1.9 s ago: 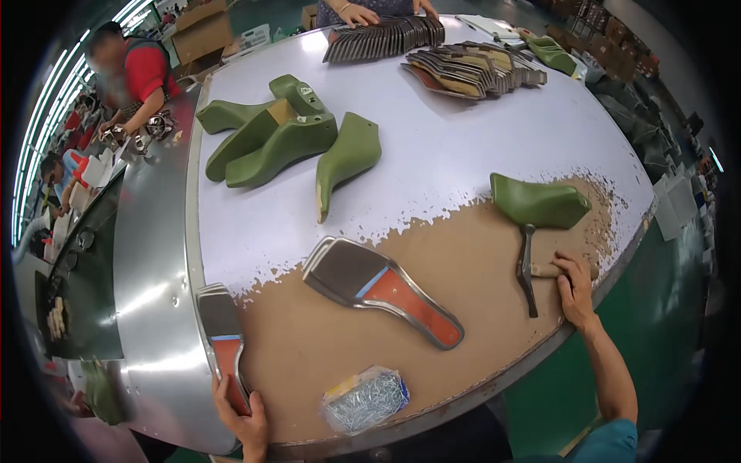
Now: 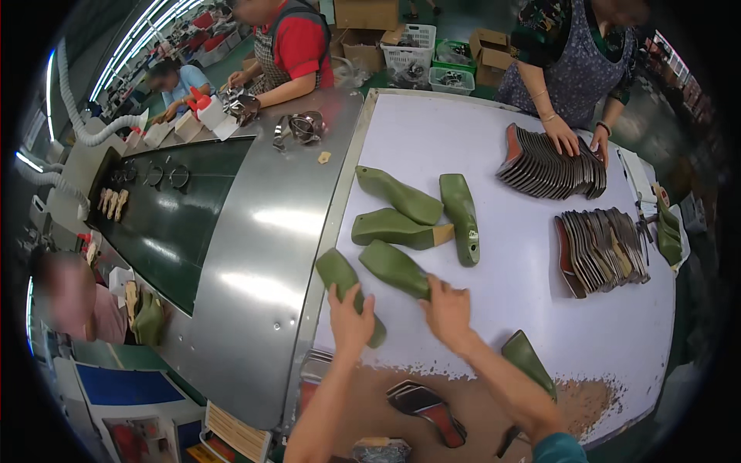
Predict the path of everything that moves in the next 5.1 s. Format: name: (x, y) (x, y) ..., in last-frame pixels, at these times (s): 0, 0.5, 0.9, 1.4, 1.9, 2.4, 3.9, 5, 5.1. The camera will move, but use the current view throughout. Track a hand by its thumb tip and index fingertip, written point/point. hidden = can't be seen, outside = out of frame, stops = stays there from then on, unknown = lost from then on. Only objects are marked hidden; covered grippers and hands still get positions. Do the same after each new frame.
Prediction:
green shoe last: (345, 289) (262, 280) (254, 295) (254, 295) (254, 295) (262, 281) (261, 381) (327, 460) (328, 462)
green shoe last: (395, 269) (287, 305) (279, 300) (279, 300) (279, 300) (286, 295) (282, 396) stops
green shoe last with tan tip: (399, 229) (391, 232) (409, 290) (425, 285) (399, 302) (417, 362) stops
green shoe last: (399, 194) (399, 194) (407, 197) (395, 260) (366, 287) (376, 356) stops
green shoe last: (461, 218) (461, 218) (461, 218) (460, 204) (554, 347) (507, 367) (519, 393) stops
green shoe last: (528, 361) (528, 361) (528, 361) (528, 361) (531, 372) (477, 387) (481, 406) stops
orange insole with cream underside: hidden hidden hidden hidden hidden hidden (306, 385) outside outside
left hand: (384, 304)/(366, 286) (289, 307)/(272, 284) (386, 205)/(392, 171) (395, 314)/(384, 287) (383, 333)/(365, 313) (297, 327)/(268, 302) (260, 410)/(244, 394) outside/(284, 448) (295, 462)/(282, 455)
right hand: (418, 307)/(428, 279) (411, 255)/(409, 231) (445, 305)/(419, 285) (470, 243)/(477, 212) (545, 387)/(558, 359) (499, 412)/(513, 387) (336, 410)/(345, 406) outside outside

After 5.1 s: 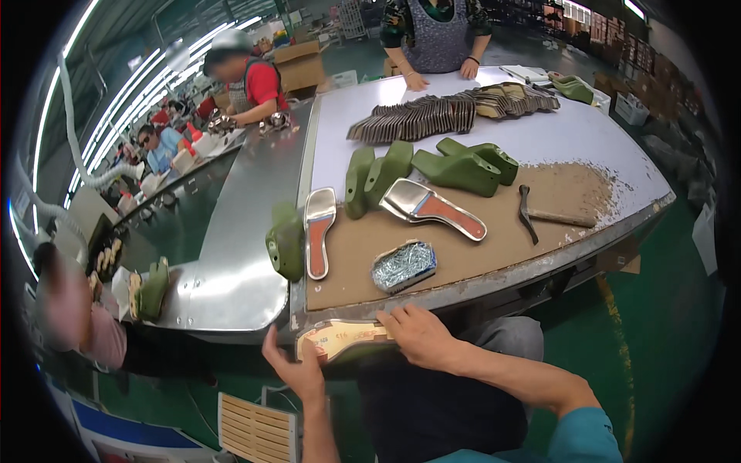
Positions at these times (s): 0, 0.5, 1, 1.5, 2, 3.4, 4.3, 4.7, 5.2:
green shoe last: (357, 352) hidden hidden hidden (350, 341) (344, 345) (343, 346) stops
hammer with wooden handle: (549, 216) (549, 216) (549, 216) (549, 216) (549, 215) (482, 274) (431, 300) (427, 302) (483, 279)
orange insole with cream underside: (345, 336) (354, 334) (357, 333) (362, 331) (350, 330) (348, 334) stops
left hand: (308, 337)/(290, 324) (393, 270)/(389, 265) (380, 258)/(383, 251) (352, 306)/(346, 304) (395, 323)/(395, 322) (399, 346)/(390, 313) stops
right hand: (402, 338)/(382, 315) (386, 342)/(367, 315) (380, 342)/(363, 317) (388, 346)/(367, 314) (550, 226)/(550, 207) (504, 329)/(498, 291) (486, 330)/(458, 297) (477, 334)/(463, 297) (491, 336)/(493, 302)

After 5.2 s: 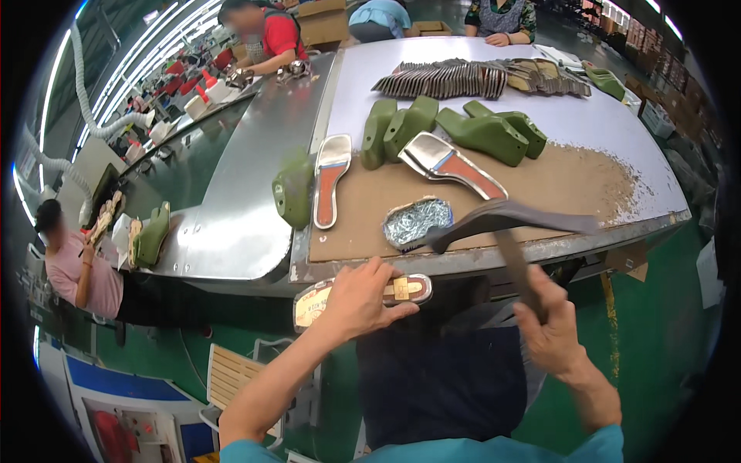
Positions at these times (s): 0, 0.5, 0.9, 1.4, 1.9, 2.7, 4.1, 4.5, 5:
green shoe last: (342, 307) (341, 310) (259, 217) (208, 219) (212, 224) stops
green shoe last: (293, 189) (293, 189) (293, 189) (293, 189) (277, 190) (375, 263) (369, 289) (370, 286) (350, 283)
hammer with wooden handle: (509, 249) (447, 297) (570, 206) (568, 209) (568, 209) (568, 209) (568, 209) (568, 209) (571, 201)
orange insole with cream underside: (353, 296) (348, 301) (278, 262) (222, 227) (223, 226) (223, 226) hidden hidden hidden
orange insole with cream underside: (454, 163) (454, 163) (454, 163) (452, 162) (490, 135) (358, 253) (363, 309) (364, 308) (362, 298)
left hand: (412, 309)/(397, 276) (414, 313)/(397, 274) (268, 225)/(238, 211) (216, 231)/(195, 230) (289, 203)/(275, 196) (277, 255)/(282, 221) (410, 226)/(409, 221) (404, 212)/(404, 208) (415, 294)/(416, 285)
right hand: (508, 314)/(516, 276) (480, 325)/(473, 293) (568, 234)/(569, 214) (484, 197)/(495, 177) (516, 161)/(516, 151) (431, 288)/(411, 240) (403, 319)/(392, 277) (400, 325)/(388, 278) (577, 232)/(578, 207)

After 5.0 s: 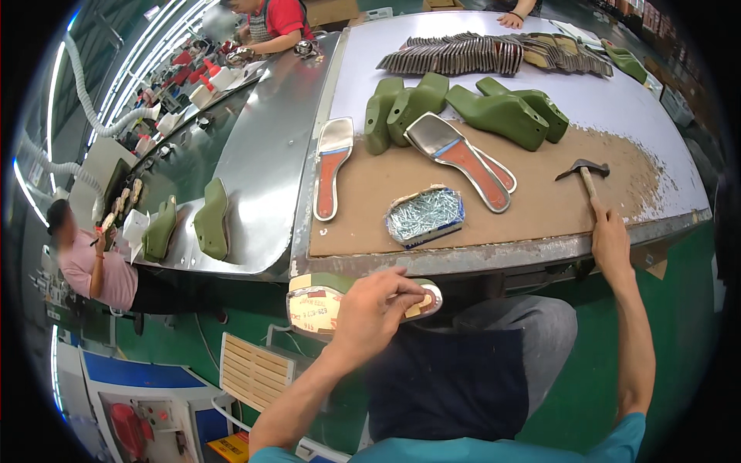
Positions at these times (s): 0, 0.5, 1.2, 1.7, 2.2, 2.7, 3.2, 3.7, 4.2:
green shoe last: (342, 288) (345, 286) (344, 285) (353, 293) (345, 299) (340, 305) (343, 308) (341, 310) (332, 317)
hammer with wooden handle: (593, 192) (563, 243) (516, 279) (506, 287) (471, 295) (509, 271) (521, 279) (535, 262) (462, 305)
orange insole with cream underside: (353, 306) (363, 306) (362, 303) (369, 298) (356, 301) (353, 306) (355, 307) (353, 308) (338, 315)
left hand: (415, 298)/(416, 288) (420, 299)/(419, 293) (404, 319)/(401, 281) (398, 319)/(403, 282) (404, 316)/(402, 281) (404, 315)/(398, 280) stops
right hand: (598, 227)/(599, 199) (563, 309)/(579, 264) (522, 343)/(533, 300) (514, 343)/(524, 304) (505, 340)/(502, 304) (522, 328)/(534, 291) (501, 342)/(517, 300) (511, 335)/(530, 290) (482, 346)/(490, 311)

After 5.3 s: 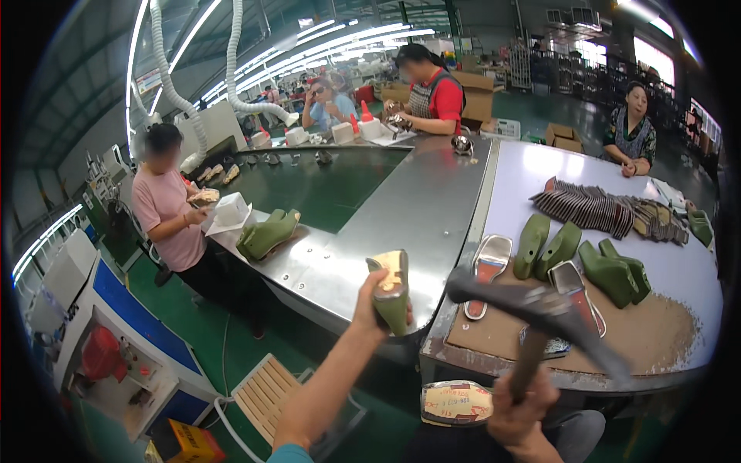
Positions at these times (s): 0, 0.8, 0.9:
green shoe last: (391, 299) (385, 279) (384, 273)
hammer with wooden handle: (533, 345) (468, 331) (466, 328)
orange insole with cream underside: (388, 272) (400, 265) (401, 260)
left hand: (382, 269)/(403, 280) (407, 288)/(381, 263) (407, 289)/(377, 259)
right hand: (485, 385)/(516, 366) (486, 380)/(491, 349) (491, 376)/(491, 347)

